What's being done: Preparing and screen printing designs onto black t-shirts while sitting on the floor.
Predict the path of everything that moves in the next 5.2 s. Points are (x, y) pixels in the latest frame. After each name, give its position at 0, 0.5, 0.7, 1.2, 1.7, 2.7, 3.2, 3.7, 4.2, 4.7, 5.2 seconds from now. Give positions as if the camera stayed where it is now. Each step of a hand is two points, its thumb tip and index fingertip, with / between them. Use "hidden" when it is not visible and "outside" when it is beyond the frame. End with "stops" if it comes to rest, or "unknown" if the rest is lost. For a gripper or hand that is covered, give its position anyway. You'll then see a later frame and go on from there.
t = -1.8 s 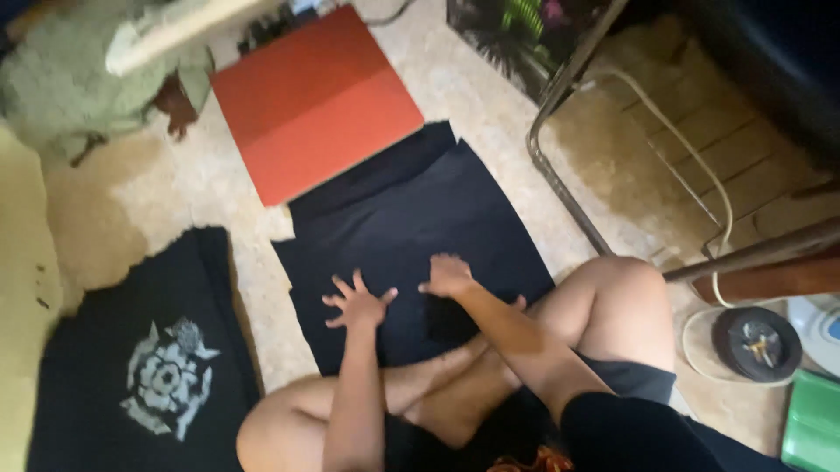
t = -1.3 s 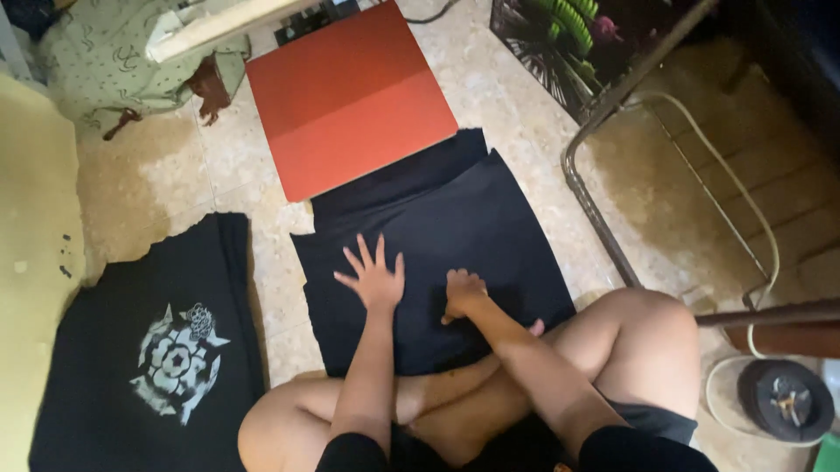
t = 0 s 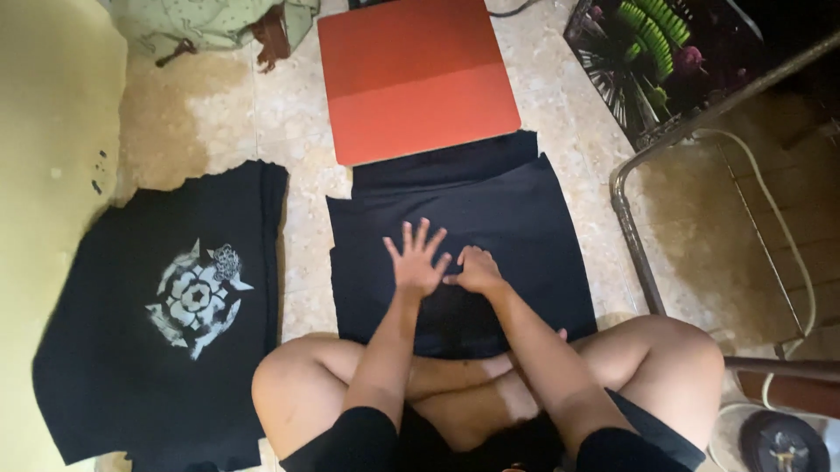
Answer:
left hand: (448, 256)/(443, 232) (422, 247)/(412, 224) (422, 249)/(412, 245) (410, 244)/(417, 264) (414, 246)/(420, 265) (396, 260)/(383, 241) (434, 258)/(427, 232) (404, 251)/(384, 229) (436, 265)/(430, 241) (418, 255)/(404, 233) (388, 228)/(375, 210)
right hand: (446, 281)/(462, 267) (439, 270)/(455, 255) (432, 276)/(442, 261) (448, 274)/(445, 272) (485, 264)/(505, 256) (483, 255)/(496, 232) (443, 253)/(452, 227) (489, 238)/(510, 217) (460, 252)/(467, 220) (494, 241)/(506, 218) (507, 210)/(529, 190)

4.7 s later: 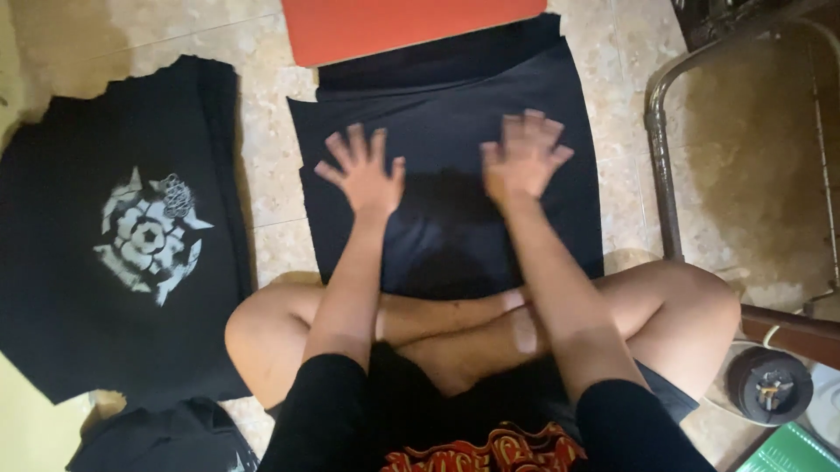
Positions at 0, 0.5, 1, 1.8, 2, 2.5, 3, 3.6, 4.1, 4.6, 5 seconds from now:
left hand: (400, 162)/(382, 132) (362, 126)/(344, 100) (371, 167)/(350, 141) (434, 206)/(408, 175) (437, 204)/(409, 171) (438, 207)/(410, 175) (436, 206)/(408, 174) (433, 206)/(408, 176) (429, 209)/(403, 178) (432, 208)/(406, 177) (435, 204)/(410, 175)
right hand: (491, 145)/(509, 115) (510, 104)/(542, 77) (530, 142)/(551, 115) (438, 186)/(437, 178) (447, 176)/(449, 189) (456, 164)/(454, 180) (456, 178)/(474, 156) (471, 183)/(494, 163) (490, 175)/(507, 167) (467, 179)/(501, 153) (462, 186)/(492, 153)

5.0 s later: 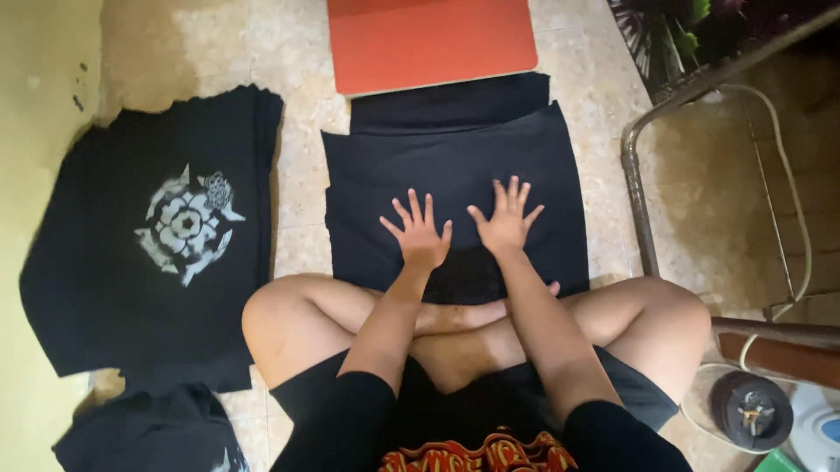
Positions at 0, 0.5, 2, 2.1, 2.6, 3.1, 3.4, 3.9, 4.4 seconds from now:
left hand: (447, 223)/(427, 196) (413, 218)/(400, 193) (401, 206)/(384, 184) (395, 206)/(382, 184) (430, 227)/(409, 197) (405, 223)/(378, 199) (412, 225)/(375, 204) (427, 232)/(412, 208) (437, 236)/(422, 212)
right hand: (470, 207)/(497, 181) (507, 209)/(535, 188) (486, 206)/(506, 184) (485, 204)/(506, 183) (485, 204)/(505, 181) (486, 208)/(507, 186) (433, 235)/(449, 205) (445, 228)/(462, 198) (445, 233)/(446, 200)

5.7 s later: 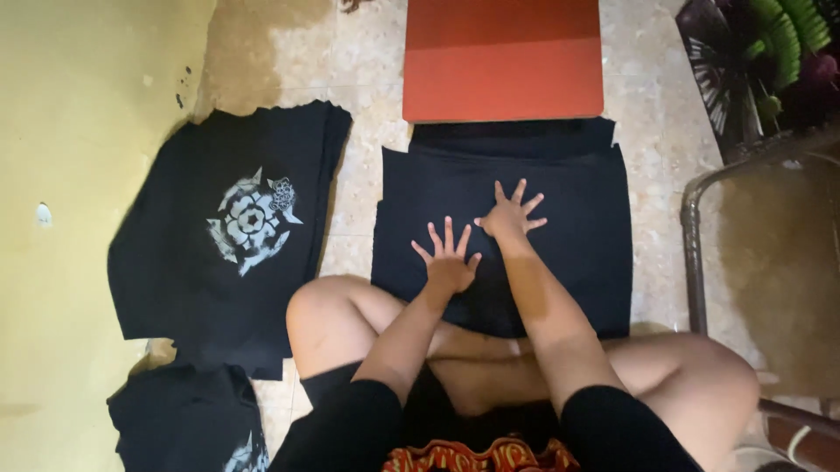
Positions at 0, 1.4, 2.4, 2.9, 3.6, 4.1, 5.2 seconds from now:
plain black t-shirt fabric: (504, 228) (489, 234) (481, 231) (495, 235) (477, 227) (488, 223) (463, 236)
left hand: (478, 256)/(467, 228) (465, 246)/(456, 229) (422, 220)/(411, 200) (421, 223)/(410, 200) (418, 222)/(408, 197) (436, 223)/(414, 197) (417, 232)/(414, 211)
right hand: (481, 219)/(501, 185) (478, 231)/(493, 205) (512, 216)/(533, 198) (427, 231)/(429, 208) (464, 211)/(473, 187) (444, 212)/(452, 187) (440, 225)/(443, 202)

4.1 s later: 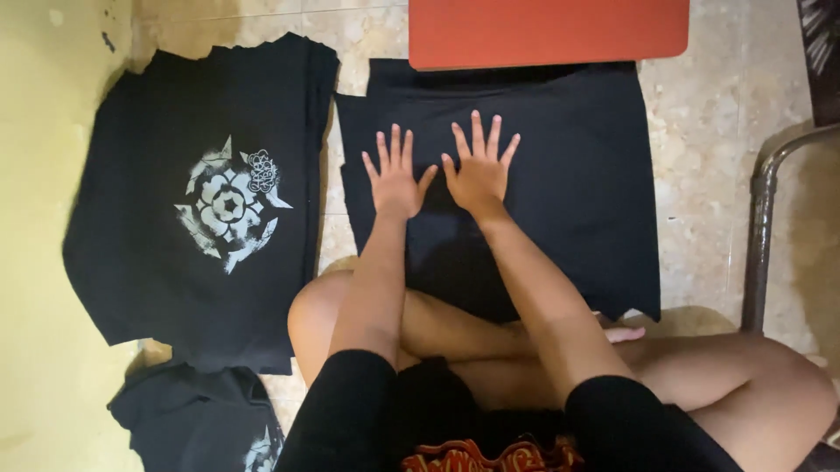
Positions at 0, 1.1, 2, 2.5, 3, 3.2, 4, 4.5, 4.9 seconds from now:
plain black t-shirt fabric: (501, 189) (476, 204) (473, 192) (475, 190) (479, 192) (472, 195) stops
left hand: (435, 169)/(409, 135) (412, 178)/(408, 151) (417, 175)/(402, 146) (435, 180)/(421, 152) (421, 206)/(411, 167) (421, 222)/(405, 170) (434, 253)/(426, 179) (434, 258)/(427, 178) (435, 261)/(428, 179)
right hand: (445, 156)/(456, 124) (439, 171)/(443, 141) (480, 154)/(486, 129) (453, 162)/(458, 134) (472, 171)/(476, 146) (479, 176)/(493, 146) (438, 203)/(449, 167) (467, 159)/(482, 128) (438, 198)/(440, 162)

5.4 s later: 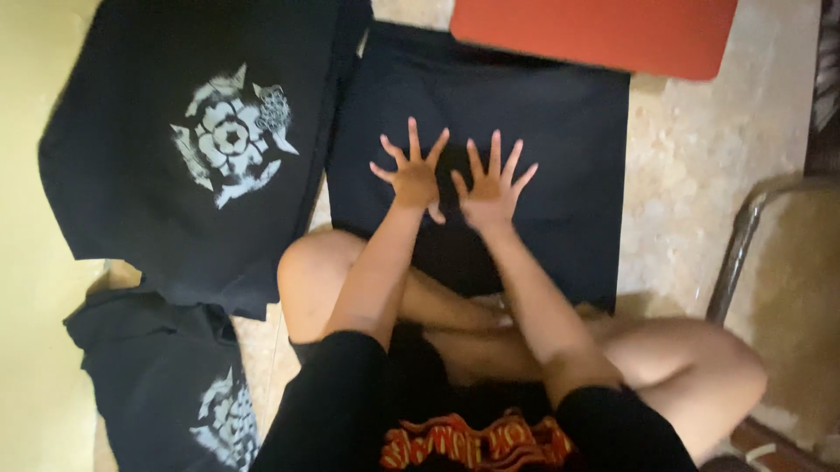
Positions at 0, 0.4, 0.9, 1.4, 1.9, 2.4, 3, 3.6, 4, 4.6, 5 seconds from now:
plain black t-shirt fabric: (478, 165) (483, 158) (483, 162) (490, 163) (488, 158) (493, 157) (487, 162) (489, 166) (490, 162) (507, 156) (501, 153)
left hand: (436, 222)/(445, 135) (439, 232)/(448, 146) (435, 141)/(428, 112) (432, 138)/(426, 108) (428, 136)/(418, 105) (427, 134)/(421, 105) (423, 136)/(415, 107) (423, 138)/(415, 109) (395, 118)/(386, 87) (373, 97)/(374, 87) (395, 119)/(397, 106)
right hand: (455, 174)/(471, 145) (502, 170)/(528, 142) (440, 159)/(445, 125) (440, 151)/(442, 121) (493, 127)/(524, 100) (532, 126)/(562, 97) (469, 152)/(483, 116) (566, 124)/(600, 101) (589, 122)/(621, 103) (444, 128)/(444, 101) (443, 109)/(452, 121)

